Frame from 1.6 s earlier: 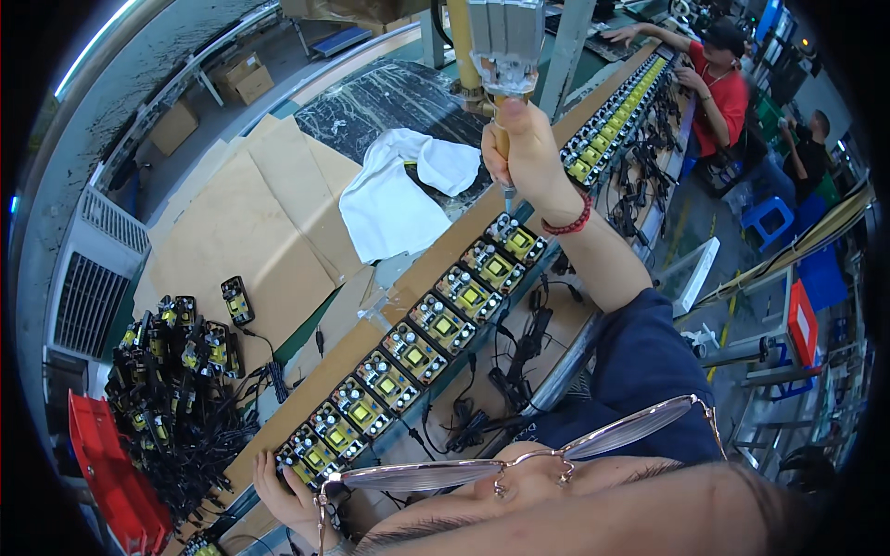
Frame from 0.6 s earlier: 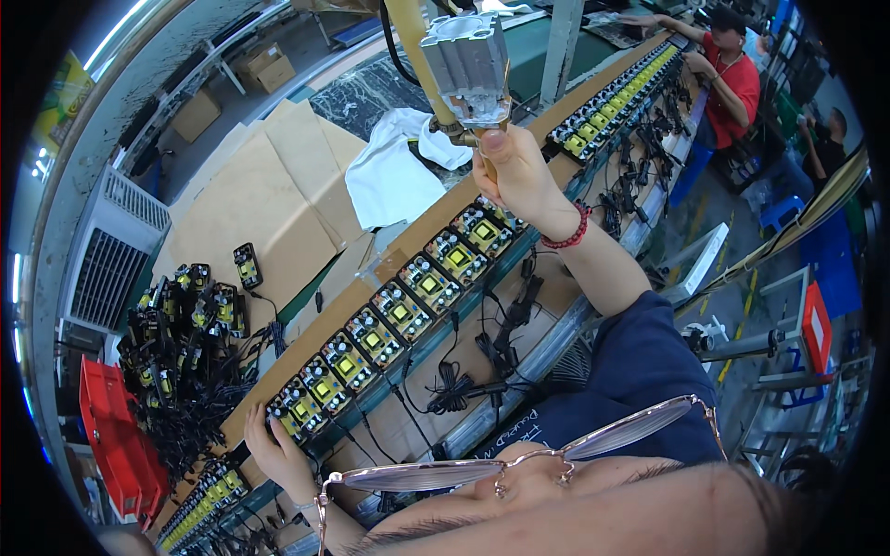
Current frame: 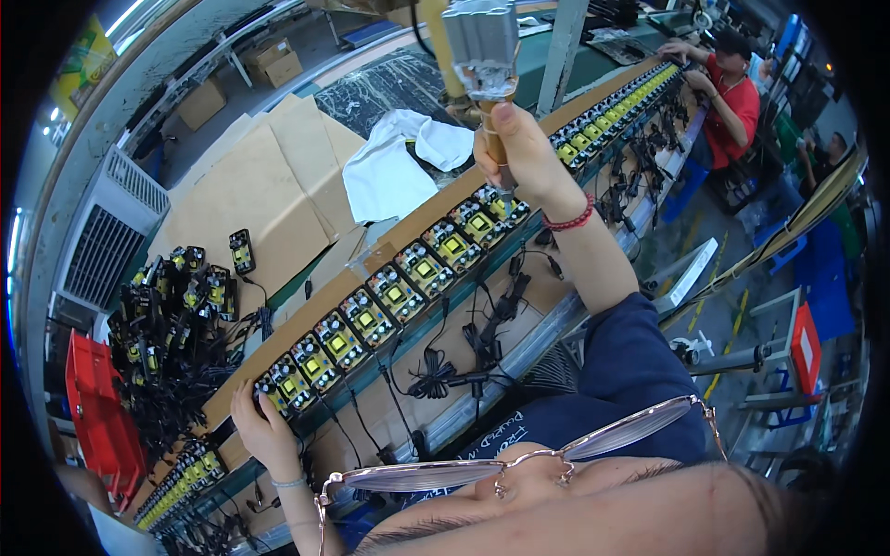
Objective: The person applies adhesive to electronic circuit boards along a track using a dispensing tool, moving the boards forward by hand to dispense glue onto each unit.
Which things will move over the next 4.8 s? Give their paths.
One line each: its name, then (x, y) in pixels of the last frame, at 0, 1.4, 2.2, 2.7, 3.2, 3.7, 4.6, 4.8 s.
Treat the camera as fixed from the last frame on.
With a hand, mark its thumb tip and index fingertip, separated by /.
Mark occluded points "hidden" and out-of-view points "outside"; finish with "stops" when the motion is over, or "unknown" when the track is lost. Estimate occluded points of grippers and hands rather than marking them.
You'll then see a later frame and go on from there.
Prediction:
glue dispenser with amber barrel: (489, 92) (482, 53) (467, 79) (475, 78) (487, 76) (494, 72) (437, 108) (434, 111)
row of yellow circuit boards in black cases: (394, 295) (415, 283) (412, 291) (405, 291) (408, 291) (431, 269) (404, 293) (401, 295)
left hand: (260, 397)/(250, 383) (264, 368)/(284, 358) (275, 376)/(285, 367) (275, 378)/(282, 369) (275, 380)/(282, 372) (273, 380)/(282, 372) (271, 387)/(276, 375) (271, 387)/(276, 377)
right hand: (502, 101)/(463, 123) (492, 55)/(453, 82) (472, 85)/(463, 130) (478, 84)/(466, 118) (491, 83)/(475, 117) (497, 83)/(480, 111) (436, 120)/(416, 146) (435, 121)/(417, 154)

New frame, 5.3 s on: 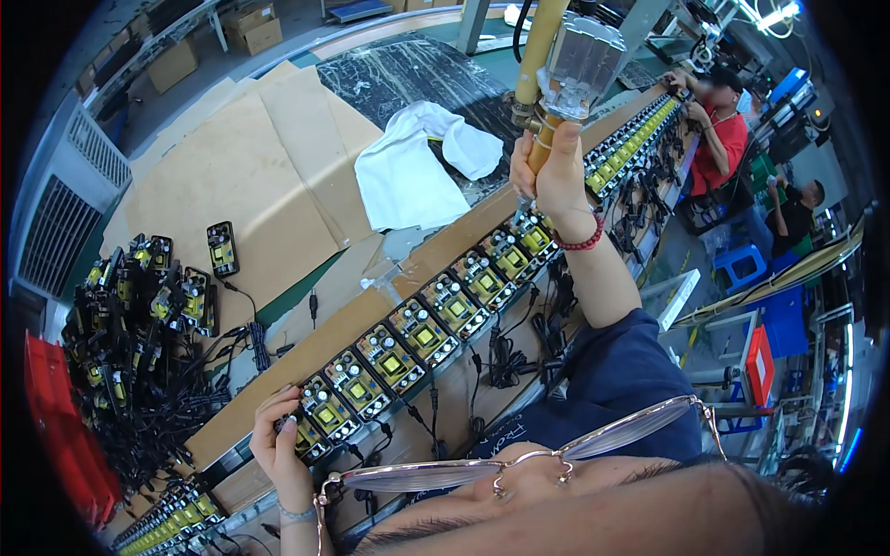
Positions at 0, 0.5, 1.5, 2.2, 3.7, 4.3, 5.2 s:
glue dispenser with amber barrel: (560, 108) (565, 103) (574, 103) (586, 95) (592, 147) (555, 167) (526, 109)
row of yellow circuit boards in black cases: (453, 306) (453, 305) (453, 305) (472, 282) (448, 278) (445, 281) (460, 284)
right hand: (578, 121)/(523, 156) (580, 123)/(530, 139) (589, 121)/(539, 135) (610, 109)/(536, 122) (629, 169)/(531, 168) (584, 191)/(519, 213) (536, 122)/(491, 148)

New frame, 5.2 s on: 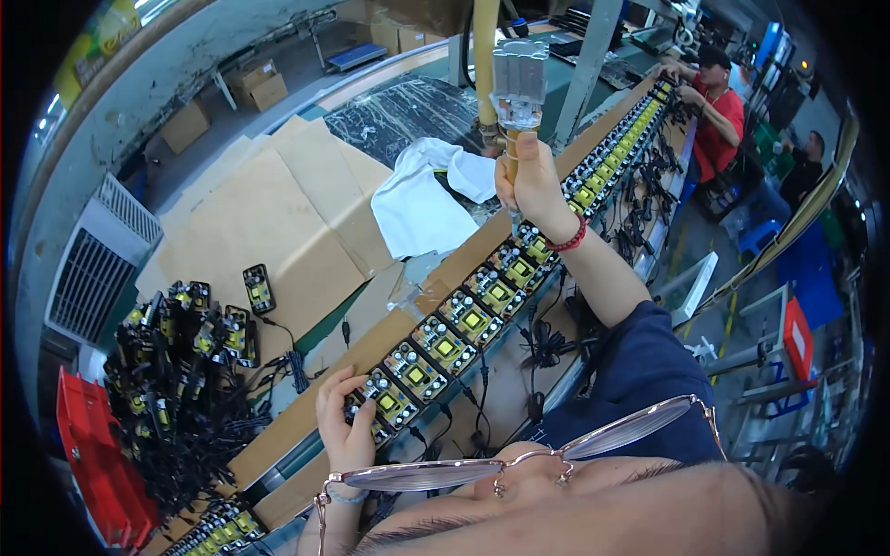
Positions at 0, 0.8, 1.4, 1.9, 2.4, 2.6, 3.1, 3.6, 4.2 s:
glue dispenser with amber barrel: (519, 122) (526, 114) (537, 110) (535, 110) (530, 111) (532, 101) (490, 143) (495, 135) (501, 134)
right hand: (529, 130)/(498, 161) (540, 123)/(508, 159) (549, 124)/(518, 151) (547, 121)/(516, 149) (541, 119)/(511, 148) (541, 107)/(496, 135) (501, 154)/(475, 185) (511, 146)/(476, 180) (514, 145)/(483, 178)

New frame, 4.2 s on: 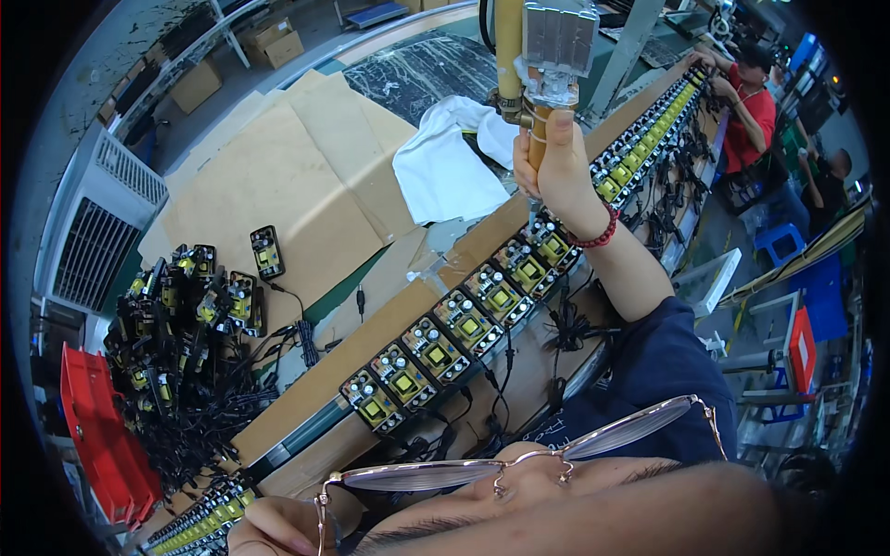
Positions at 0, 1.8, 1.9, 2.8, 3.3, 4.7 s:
glue dispenser with amber barrel: (551, 97) (595, 163) (594, 167) (615, 130) (581, 172) (541, 99)
left hand: outside (399, 452)/(382, 415) (398, 452)/(382, 416) (399, 437)/(349, 404) (403, 420)/(378, 388) (414, 422)/(389, 390)
right hand: (567, 112)/(524, 144) (624, 181)/(542, 194) (628, 184)/(538, 193) (653, 156)/(566, 189) (616, 195)/(535, 211) (561, 120)/(513, 149)

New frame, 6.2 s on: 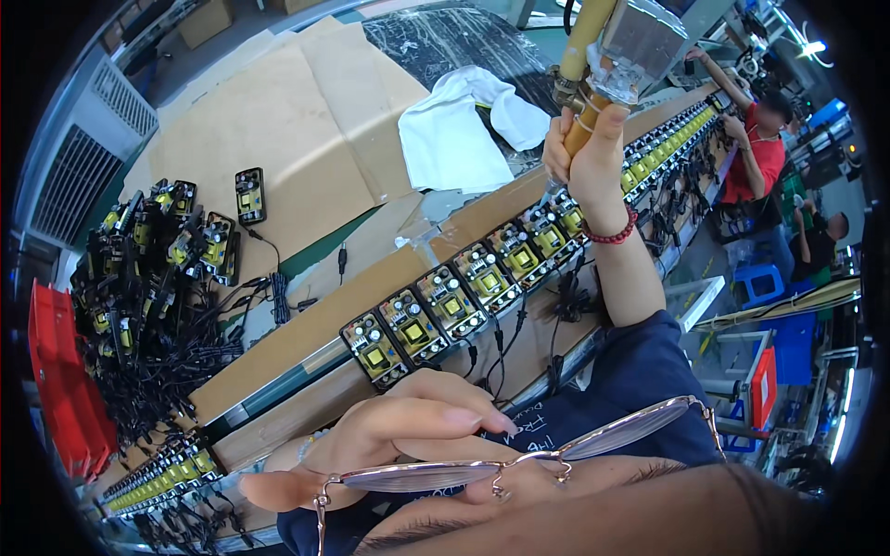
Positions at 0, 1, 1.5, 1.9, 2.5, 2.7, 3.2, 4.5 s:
glue dispenser with amber barrel: (604, 92) (590, 112) (558, 111) (560, 107) (564, 98) (568, 101) (567, 103) (604, 185)
row of yellow circuit boards in black cases: (517, 256) (517, 256) (517, 256) (517, 256) (485, 280) (486, 279) (491, 282) (507, 291)
left hand: (254, 485)/(452, 372) (479, 479)/(509, 432) (479, 439)/(500, 418) (481, 426)/(501, 402) (482, 412)/(487, 394) (484, 411)/(487, 394) (484, 409)/(492, 385) (394, 369)/(369, 350)
right hand: (625, 107)/(561, 140) (640, 146)/(495, 120) (591, 128)/(507, 164) (589, 126)/(512, 171) (591, 123)/(518, 151) (586, 117)/(519, 157) (588, 121)/(526, 147) (648, 226)/(538, 227)

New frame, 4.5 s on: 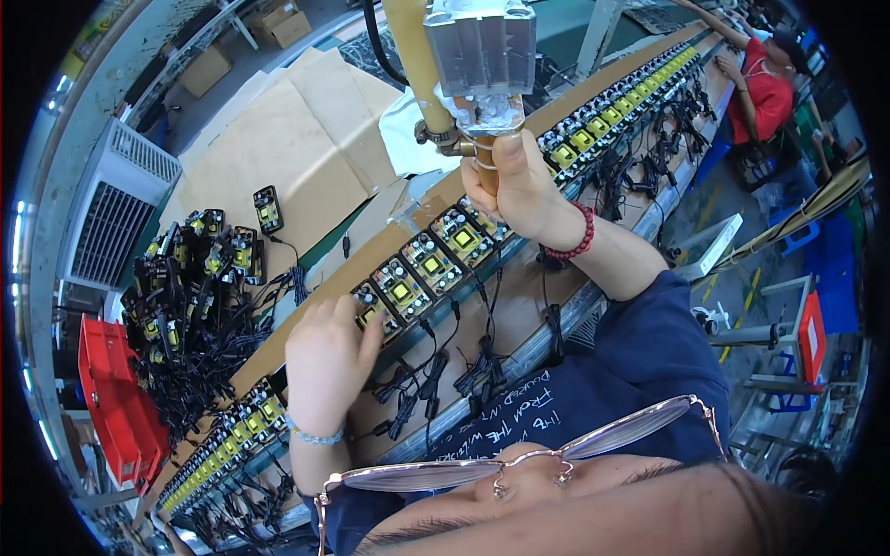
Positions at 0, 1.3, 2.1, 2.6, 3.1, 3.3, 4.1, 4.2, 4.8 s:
glue dispenser with amber barrel: (491, 120) (529, 102) (499, 45) (472, 52) (478, 50) (477, 48) (489, 41) (488, 41) (463, 64)
row of yellow circuit boards in black cases: (463, 238) (487, 209) stops
left hand: (382, 321)/(361, 308) (314, 507)/(305, 493) (278, 505)/(269, 490) (280, 488)/(262, 463) (291, 496)/(249, 478) (275, 481)/(253, 471) (273, 485)/(242, 464) (278, 492)/(245, 475) (274, 508)/(217, 502)
right hand: (517, 135)/(464, 173) (553, 119)/(493, 158) (524, 51)/(445, 85) (490, 65)/(462, 121) (497, 63)/(465, 101) (495, 60)/(466, 99) (505, 57)/(478, 93) (507, 56)/(478, 92) (498, 68)/(410, 100)

